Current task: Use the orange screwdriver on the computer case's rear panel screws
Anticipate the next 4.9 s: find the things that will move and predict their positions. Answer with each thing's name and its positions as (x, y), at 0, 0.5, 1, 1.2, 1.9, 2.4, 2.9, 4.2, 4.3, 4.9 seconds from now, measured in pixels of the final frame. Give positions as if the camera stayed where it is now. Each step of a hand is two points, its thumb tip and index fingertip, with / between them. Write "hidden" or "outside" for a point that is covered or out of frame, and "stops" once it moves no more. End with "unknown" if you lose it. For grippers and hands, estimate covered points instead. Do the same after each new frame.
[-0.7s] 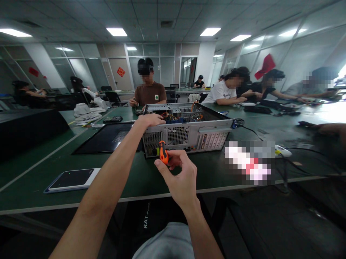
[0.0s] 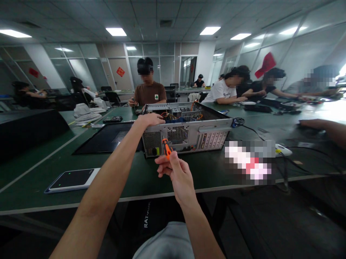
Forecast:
orange and black screwdriver: (167, 148) (167, 150) (164, 152) (164, 152) (163, 151) (176, 166) (197, 159) (186, 157) (192, 156) (196, 156)
left hand: (165, 122)/(162, 119) (165, 122)/(162, 119) (165, 122)/(162, 119) (165, 122)/(161, 119) (165, 122)/(162, 119) (165, 122)/(162, 119) (169, 122)/(170, 122) (180, 161)/(182, 159) (181, 160)/(182, 157) (183, 161)/(182, 160)
right hand: (171, 150)/(158, 163) (164, 161)/(164, 148) (161, 160)/(168, 158) (164, 156)/(162, 151) (169, 157)/(170, 150) (175, 170)/(171, 159) (192, 151)/(194, 156) (183, 151)/(185, 154) (189, 150)/(191, 153) (192, 150)/(194, 154)

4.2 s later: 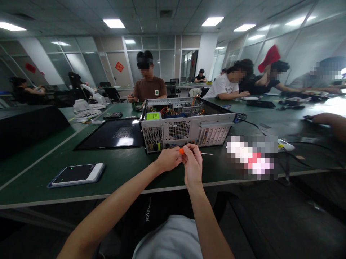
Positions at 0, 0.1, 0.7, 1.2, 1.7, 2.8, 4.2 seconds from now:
orange and black screwdriver: (188, 152) (194, 151) (198, 151) (192, 156) (189, 150) (177, 152) (171, 154)
small metal screw: hidden hidden hidden hidden (173, 135) (166, 134) (155, 140)
left hand: (182, 156)/(184, 154) (182, 155)/(183, 152) (184, 156)/(183, 156) (181, 149)/(184, 150) (172, 134)/(172, 135) (164, 128)/(165, 132) (152, 142)/(156, 140)
right hand: (185, 146)/(187, 149) (191, 145)/(193, 148) (195, 145)/(196, 149) (187, 153)/(187, 151) (189, 146)/(192, 146) (176, 151)/(178, 150) (177, 158)/(182, 155)

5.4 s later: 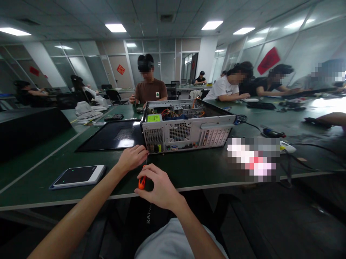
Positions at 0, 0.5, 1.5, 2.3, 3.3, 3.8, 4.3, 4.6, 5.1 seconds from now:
left hand: (146, 153)/(146, 154) (146, 150)/(146, 152) (146, 152)/(147, 152) (160, 111)/(158, 110) (165, 119)/(163, 117) (167, 119)/(164, 118) stops
right hand: (135, 192)/(137, 180) (136, 191)/(136, 180) (137, 189)/(137, 179) (135, 190)/(136, 176) (136, 188)/(137, 177) (137, 186)/(137, 175) (138, 186)/(139, 172) (140, 184)/(145, 172) (136, 184)/(137, 174)

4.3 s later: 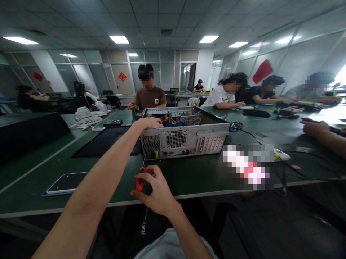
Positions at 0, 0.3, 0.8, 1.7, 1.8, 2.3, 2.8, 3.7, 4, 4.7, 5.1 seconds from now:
orange and black screwdriver: (141, 180) (142, 180) (141, 179) (142, 180) (142, 180) (145, 179) (147, 158) (142, 153) (135, 152) (133, 157) (136, 157)
left hand: (163, 126)/(161, 125) (163, 127)/(161, 125) (164, 127)/(160, 125) (165, 127)/(161, 125) (164, 127)/(161, 125) (164, 127)/(160, 125) (165, 126)/(161, 124) (163, 122)/(160, 123) (144, 112)/(146, 116) (147, 136)/(149, 130) (146, 135)/(149, 131)
right hand: (132, 193)/(134, 178) (135, 191)/(140, 179) (130, 191)/(132, 181) (133, 190)/(133, 178) (133, 191)/(134, 180) (138, 184)/(138, 183) (142, 158)/(141, 164) (129, 158)/(133, 146) (121, 157)/(127, 145) (120, 171)/(130, 161) (126, 172)/(133, 167)

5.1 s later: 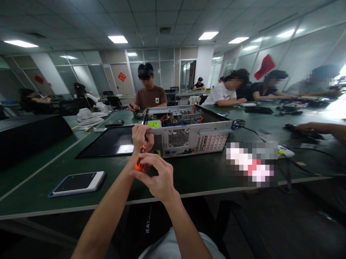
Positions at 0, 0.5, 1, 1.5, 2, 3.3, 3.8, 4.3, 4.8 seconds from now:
orange and black screwdriver: (141, 158) (144, 156) (144, 155) (143, 156) (144, 156) (148, 153) (144, 158) stops
right hand: (131, 173)/(138, 167) (139, 170)/(142, 157) (143, 167)/(141, 153) (137, 168)/(142, 155) (142, 167)/(139, 156) (146, 164)/(142, 151) (136, 168)/(141, 158) (144, 167)/(142, 153) (138, 169)/(141, 158)

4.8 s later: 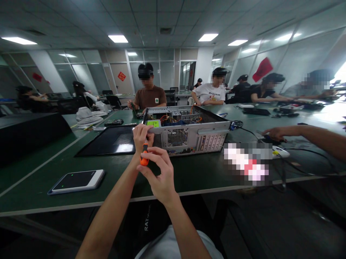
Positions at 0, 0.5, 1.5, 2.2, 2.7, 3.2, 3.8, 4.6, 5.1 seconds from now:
orange and black screwdriver: (145, 155) (145, 155) (163, 149) (178, 145) (182, 146) (188, 146) (195, 145) (188, 146) (190, 146)
left hand: (147, 134)/(153, 128) (149, 134)/(152, 128) (145, 129)/(148, 126) (143, 134)/(143, 126) (144, 135)/(142, 128) (142, 136)/(142, 133) (178, 155)/(178, 154) (182, 163)/(181, 162) (174, 164)/(177, 163)
right hand: (138, 166)/(141, 156) (139, 169)/(138, 157) (162, 162)/(160, 155) (180, 156)/(178, 150) (186, 155)/(183, 149) (194, 154)/(191, 149) (207, 153)/(204, 149) (199, 152)/(195, 149) (201, 152)/(197, 150)

